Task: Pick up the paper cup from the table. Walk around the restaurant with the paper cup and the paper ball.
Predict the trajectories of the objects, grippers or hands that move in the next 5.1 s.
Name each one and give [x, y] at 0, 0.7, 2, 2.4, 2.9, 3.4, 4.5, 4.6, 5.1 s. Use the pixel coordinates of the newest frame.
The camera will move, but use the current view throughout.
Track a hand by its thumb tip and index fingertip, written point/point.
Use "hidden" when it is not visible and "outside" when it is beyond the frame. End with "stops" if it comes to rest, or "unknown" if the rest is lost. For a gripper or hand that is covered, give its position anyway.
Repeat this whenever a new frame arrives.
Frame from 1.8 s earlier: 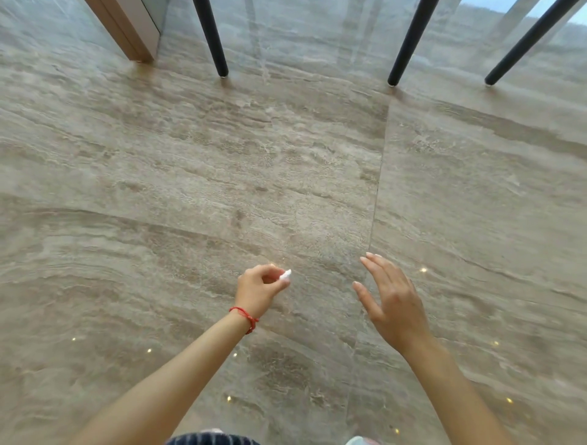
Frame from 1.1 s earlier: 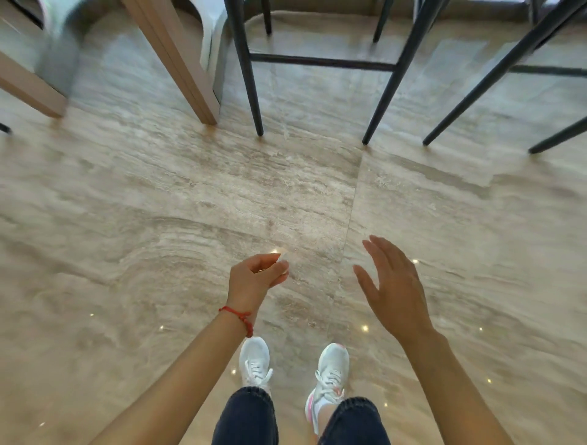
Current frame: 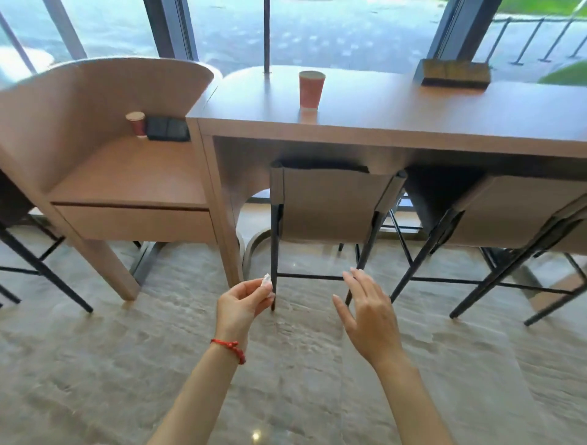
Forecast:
crumpled white paper ball: [267, 281] [280, 129] [282, 65] [315, 73] [406, 119] [561, 242] outside outside outside
red paper cup: [311, 90] [311, 90] [316, 90] [355, 97] [448, 152] outside outside outside outside
left hand: [271, 280]/[270, 280] [282, 131]/[280, 134] [284, 71]/[286, 72] [317, 79]/[320, 82] [407, 125]/[408, 125] [559, 248]/[558, 251] outside outside outside
right hand: [335, 299]/[344, 274] [327, 152]/[334, 139] [308, 88]/[323, 78] [347, 90]/[367, 90] [439, 144]/[469, 146] outside outside outside outside

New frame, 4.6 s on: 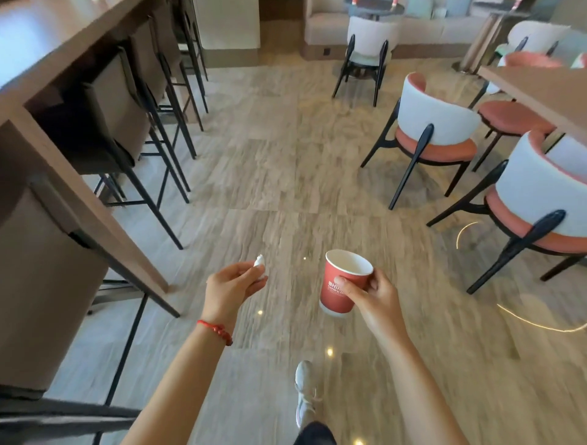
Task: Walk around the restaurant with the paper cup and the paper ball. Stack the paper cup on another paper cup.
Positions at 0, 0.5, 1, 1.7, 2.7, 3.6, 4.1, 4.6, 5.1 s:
crumpled white paper ball: [260, 264] [283, 158] [273, 100] [275, 60] [246, 18] [221, 17] [192, 17] [153, 13] outside
red paper cup: [344, 282] [339, 156] [306, 96] [304, 53] [268, 14] outside outside outside outside
left hand: [261, 266]/[263, 268] [284, 160]/[285, 160] [274, 101]/[274, 103] [276, 60]/[276, 61] [246, 18]/[247, 18] [222, 16]/[221, 17] [193, 16]/[192, 17] [153, 11]/[152, 13] outside
right hand: [334, 283]/[348, 264] [332, 159]/[341, 153] [302, 100]/[310, 96] [300, 56]/[307, 56] [266, 19]/[269, 18] [233, 7]/[226, 9] [204, 7]/[194, 9] [165, 3]/[155, 4] outside

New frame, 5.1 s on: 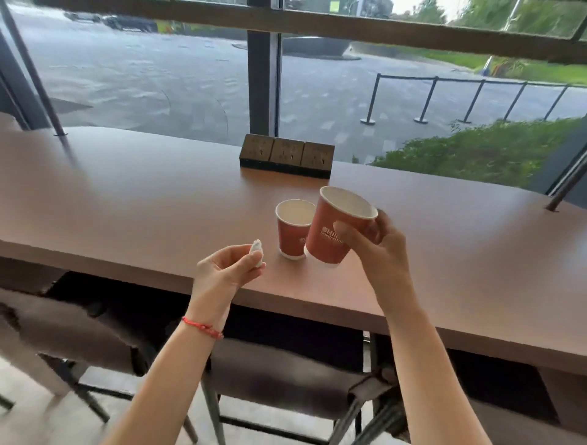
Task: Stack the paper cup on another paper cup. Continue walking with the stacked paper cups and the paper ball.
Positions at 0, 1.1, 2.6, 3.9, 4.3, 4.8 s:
crumpled white paper ball: [257, 250] [239, 230] outside hidden hidden hidden
red paper cup: [338, 226] [294, 221] [45, 401] hidden hidden hidden
red paper cup: [293, 228] [290, 229] [62, 410] hidden hidden hidden
left hand: [260, 252]/[261, 247] [242, 232]/[243, 230] outside unknown
right hand: [334, 229]/[347, 206] [276, 233]/[300, 202] [33, 424]/[21, 393] unknown

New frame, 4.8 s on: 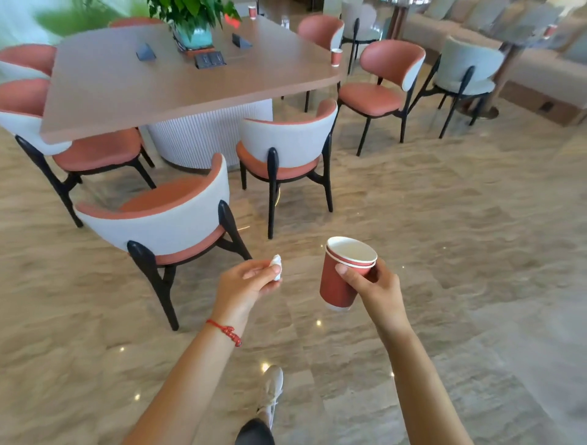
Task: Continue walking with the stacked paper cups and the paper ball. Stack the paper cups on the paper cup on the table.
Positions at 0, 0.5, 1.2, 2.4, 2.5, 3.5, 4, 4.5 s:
crumpled white paper ball: [276, 266] [315, 177] [374, 119] [367, 60] [365, 57] [328, 58] [324, 62] [323, 62]
red paper cup: [348, 267] [362, 191] [408, 121] [388, 59] [384, 56] [338, 49] [331, 58] [331, 68]
red paper cup: [344, 279] [358, 198] [406, 125] [388, 62] [384, 59] [339, 51] [332, 60] [332, 68]
left hand: [278, 266]/[279, 263] [316, 178]/[316, 176] [375, 119]/[375, 119] [367, 60]/[367, 59] [365, 58]/[366, 55] [328, 57]/[327, 58] [325, 61]/[323, 63] [323, 62]/[322, 62]
right hand: [336, 270]/[345, 255] [355, 191]/[363, 185] [403, 120]/[408, 117] [386, 57]/[387, 57] [383, 55]/[383, 54] [337, 50]/[337, 48] [330, 61]/[331, 56] [330, 71]/[330, 68]

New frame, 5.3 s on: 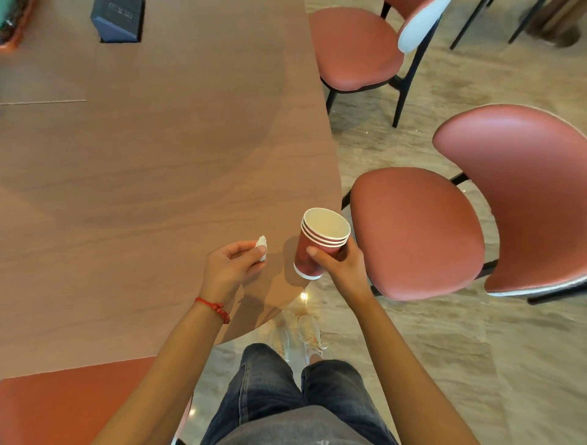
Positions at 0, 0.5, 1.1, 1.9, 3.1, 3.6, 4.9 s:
crumpled white paper ball: [261, 247] [386, 273] outside outside outside outside outside
red paper cup: [323, 236] [452, 303] outside outside outside outside outside
red paper cup: [320, 244] [443, 310] outside outside outside outside outside
red paper cup: [316, 254] [433, 318] outside outside outside outside outside
left hand: [263, 247]/[260, 244] [387, 274]/[391, 275] outside outside outside outside outside
right hand: [308, 251]/[325, 225] [426, 311]/[451, 294] outside outside outside outside outside

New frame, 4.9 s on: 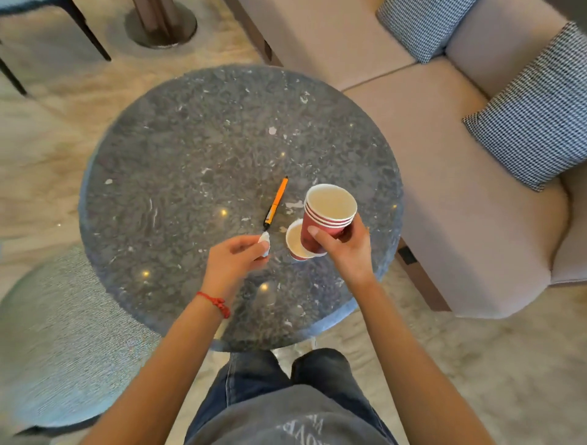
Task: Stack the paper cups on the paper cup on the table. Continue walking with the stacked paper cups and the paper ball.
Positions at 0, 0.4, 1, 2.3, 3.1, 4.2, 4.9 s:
crumpled white paper ball: [264, 242] [256, 250] [253, 257] outside outside hidden hidden
red paper cup: [328, 212] [309, 218] [306, 234] outside outside hidden hidden
red paper cup: [326, 220] [309, 225] [307, 237] outside outside hidden hidden
red paper cup: [322, 229] [310, 233] [308, 241] outside outside hidden hidden
red paper cup: [301, 240] [301, 240] [307, 245] outside outside hidden hidden
left hand: [266, 241]/[267, 239] [258, 251]/[257, 248] [254, 256]/[253, 253] outside outside unknown
right hand: [310, 232]/[330, 209] [296, 242]/[316, 211] [291, 259]/[309, 222] outside outside unknown

